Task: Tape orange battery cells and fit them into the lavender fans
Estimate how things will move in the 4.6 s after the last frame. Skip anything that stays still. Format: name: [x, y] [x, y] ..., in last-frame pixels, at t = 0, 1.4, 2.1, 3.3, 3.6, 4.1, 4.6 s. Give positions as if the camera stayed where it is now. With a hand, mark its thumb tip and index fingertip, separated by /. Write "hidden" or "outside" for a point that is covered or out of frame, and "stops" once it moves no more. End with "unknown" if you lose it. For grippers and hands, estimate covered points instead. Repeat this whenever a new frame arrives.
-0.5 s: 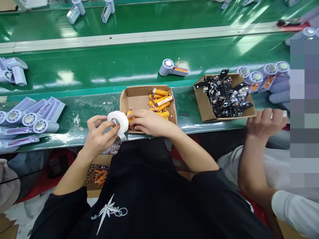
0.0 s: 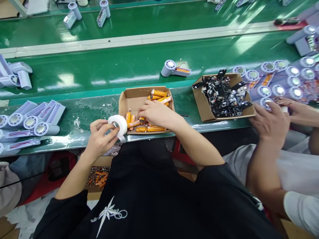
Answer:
white tape roll: [118, 125] [156, 147] [96, 123] [96, 123] [96, 123] [94, 124] [88, 121]
orange battery cell with white tape: hidden [199, 85] [191, 104] [126, 74] stops
lavender handheld fan: [51, 122] [51, 122] [62, 119] [118, 77] [118, 76] [119, 73] [119, 73]
left hand: [115, 133]/[119, 129] [143, 146]/[151, 144] [63, 123]/[68, 121] [121, 70]/[122, 74] [122, 69]/[123, 73] [96, 128]/[98, 123] [94, 129]/[95, 126]
right hand: [142, 117]/[138, 118] [190, 92]/[198, 80] [185, 108]/[199, 96] [126, 82]/[124, 75] [125, 87]/[123, 80] [153, 114]/[147, 111] [116, 162]/[121, 165]

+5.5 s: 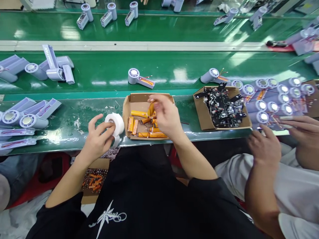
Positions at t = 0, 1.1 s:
white tape roll: [115, 124] [122, 125]
left hand: [108, 135]/[118, 129] [115, 135]/[125, 130]
right hand: [150, 103]/[145, 99] [162, 99]/[154, 94]

